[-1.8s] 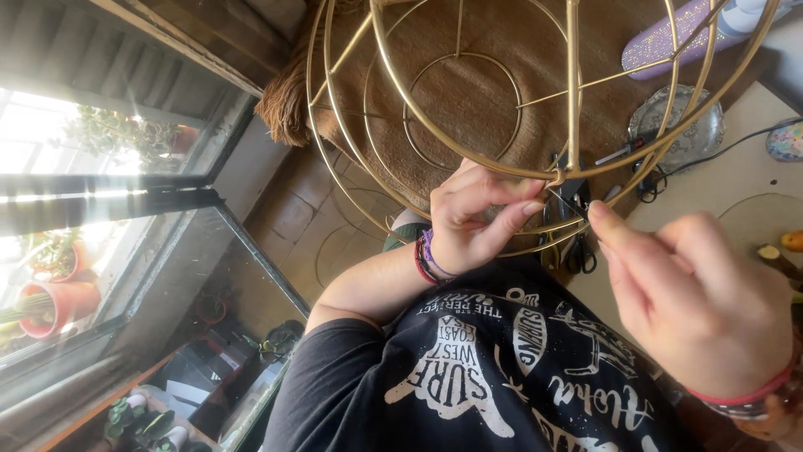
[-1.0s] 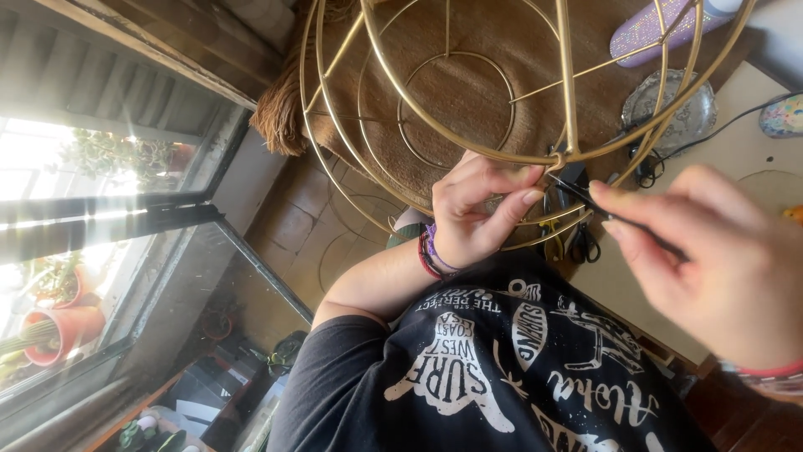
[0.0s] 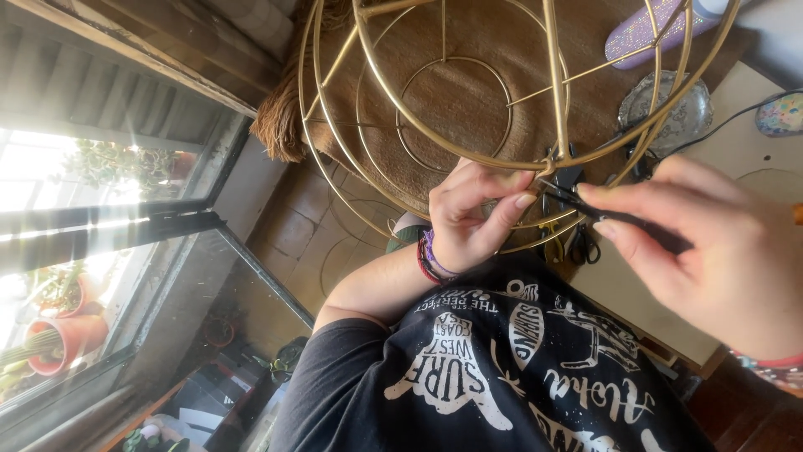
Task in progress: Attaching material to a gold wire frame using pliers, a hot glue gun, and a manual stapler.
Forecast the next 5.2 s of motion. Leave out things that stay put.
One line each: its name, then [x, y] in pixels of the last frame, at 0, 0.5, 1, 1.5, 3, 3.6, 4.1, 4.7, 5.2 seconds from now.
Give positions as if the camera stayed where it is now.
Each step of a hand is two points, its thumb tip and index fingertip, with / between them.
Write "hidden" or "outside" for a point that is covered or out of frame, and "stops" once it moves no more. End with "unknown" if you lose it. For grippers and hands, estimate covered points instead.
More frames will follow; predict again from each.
black tweezers: [615, 217] [594, 216] [599, 211] [600, 212] [580, 223] [573, 219] [572, 213] [575, 206] [572, 203]
left hand: [529, 197]/[528, 180] [526, 195]/[527, 179] [525, 195]/[525, 181] [523, 195]/[522, 182] [518, 218]/[523, 192] [519, 215]/[519, 190] [520, 209]/[519, 192] stops
right hand: [607, 220]/[588, 190] [612, 238]/[582, 201] [624, 225]/[581, 199] [606, 212]/[581, 195] [606, 232]/[597, 216] [625, 230]/[583, 216] [598, 229]/[585, 206] [607, 206]/[580, 203] [602, 205]/[577, 202]

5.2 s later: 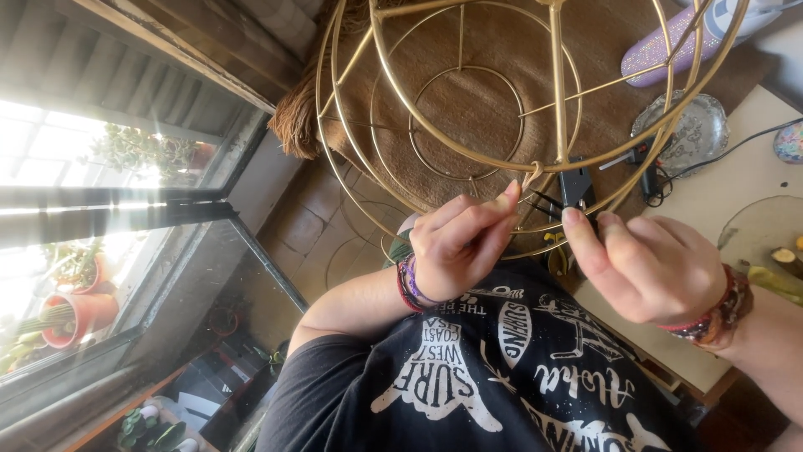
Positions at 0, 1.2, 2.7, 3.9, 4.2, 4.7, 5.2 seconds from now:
black tweezers: [565, 213] [569, 220] [567, 212] [582, 227] [568, 214] [564, 212] [581, 229]
right hand: [594, 218]/[570, 213] [576, 230]/[570, 211] [590, 219]/[569, 211] [572, 232]/[568, 213] [586, 217]/[567, 210] [585, 221]/[566, 210] [571, 226]/[567, 209]

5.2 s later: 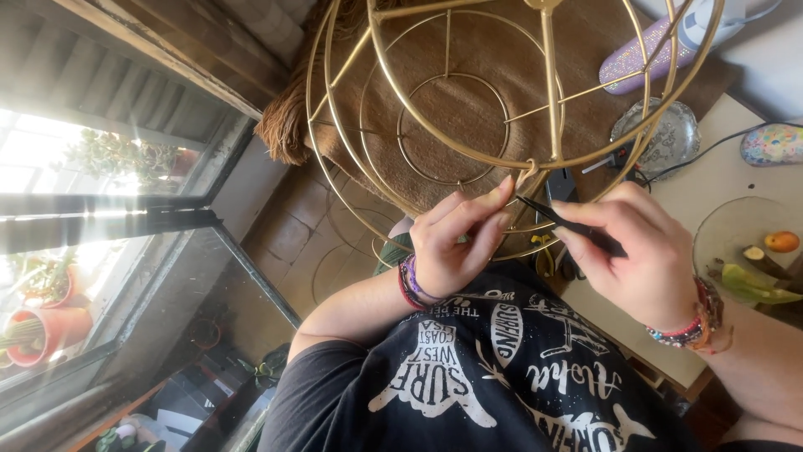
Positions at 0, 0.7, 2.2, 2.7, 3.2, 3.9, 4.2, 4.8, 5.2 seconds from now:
black tweezers: [573, 226] [578, 220] [573, 228] [568, 222] [621, 237] [597, 223] [592, 210] stops
dark metal stapler: [561, 187] [561, 187] [561, 187] [561, 187] [561, 187] [561, 187] [561, 187] [578, 200] [645, 246]
left hand: [505, 213]/[505, 187] [482, 215]/[512, 177] [517, 221]/[516, 192] [521, 199]/[515, 197] [524, 217]/[517, 218] [573, 269]/[582, 270] [619, 265]/[643, 266] [626, 279]/[642, 277] [524, 209]/[499, 172]
right hand: [564, 223]/[560, 207] [572, 218]/[567, 203] [573, 226]/[569, 207] [591, 225]/[579, 219] [622, 238]/[630, 226] [595, 235]/[603, 218] [591, 222]/[604, 201] [560, 224]/[572, 242] [612, 293]/[594, 246]

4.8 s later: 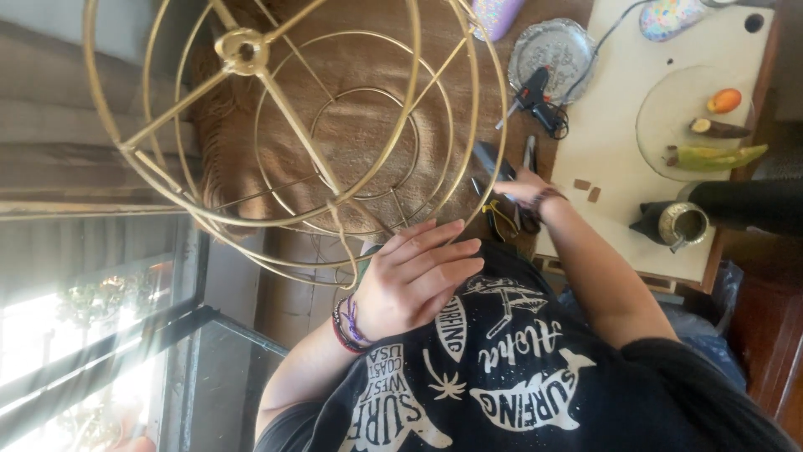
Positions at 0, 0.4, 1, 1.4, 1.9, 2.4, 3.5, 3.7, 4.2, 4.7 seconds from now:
dark metal stapler: [494, 164] [539, 200] [443, 251] [419, 240] [428, 242] [451, 244] [450, 230] [462, 227] [522, 215] [516, 181]
gold wire lampshade frame: [304, 103] [304, 103] [303, 131] [293, 114] [293, 114] [292, 119] [315, 114] [318, 114] stops
short beige cord: [341, 231] [341, 231] [312, 237] [310, 230] [308, 224] [303, 226] [321, 227] [322, 227] [338, 227] [338, 227]
left hand: [463, 277]/[482, 266] [343, 255]/[309, 230] [306, 275]/[320, 282] [303, 266]/[310, 278] [294, 258]/[306, 261] [287, 259]/[302, 264] [305, 260]/[323, 261] [317, 261]/[317, 226] [376, 275]/[389, 268] [491, 257]/[516, 247]
right hand: [492, 192]/[514, 202] [539, 251]/[509, 212] [476, 265]/[440, 223] [446, 264]/[418, 223] [450, 269]/[426, 229] [470, 264]/[448, 224] [457, 261]/[441, 220] [462, 258]/[448, 238] [505, 236]/[511, 227] [513, 205]/[541, 188]

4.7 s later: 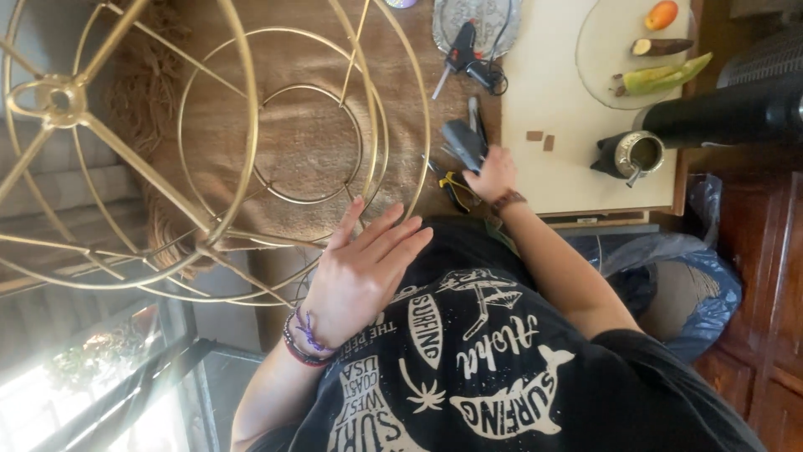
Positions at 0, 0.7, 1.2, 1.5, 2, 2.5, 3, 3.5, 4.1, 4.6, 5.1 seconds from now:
dark metal stapler: [464, 146] [447, 131] stops
yellow and black pliers: [450, 187] [447, 185] [477, 186] [380, 217] [352, 217] [354, 224] [353, 228] [384, 254] [391, 277] [374, 276] [336, 264]
gold wire lampshade frame: [201, 132] [201, 132] [201, 132] [201, 132] [195, 155] [180, 165] [155, 176] [102, 210] [34, 248] [76, 216] [37, 221]
short beige cord: [222, 260] [222, 260] [222, 260] [212, 275] [211, 271] [215, 268] [205, 272] [175, 285] [136, 302] [183, 277] [158, 288]
left hand: [409, 246]/[431, 230] [410, 249]/[426, 235] [223, 291]/[220, 274] [214, 313]/[226, 309] [213, 316]/[223, 307] [214, 310]/[227, 312] [190, 315]/[206, 307] [148, 288]/[144, 289] [128, 357]/[141, 344] [207, 295]/[197, 283] [175, 315]/[185, 301]
right hand: [467, 171]/[490, 148] [448, 202]/[457, 174] [496, 203]/[469, 198] [398, 236]/[358, 222] [364, 230]/[330, 220] [376, 234]/[333, 221] [375, 238]/[338, 219] [398, 273]/[380, 245] [398, 301]/[386, 270] [380, 299]/[366, 269] [348, 282]/[318, 246]

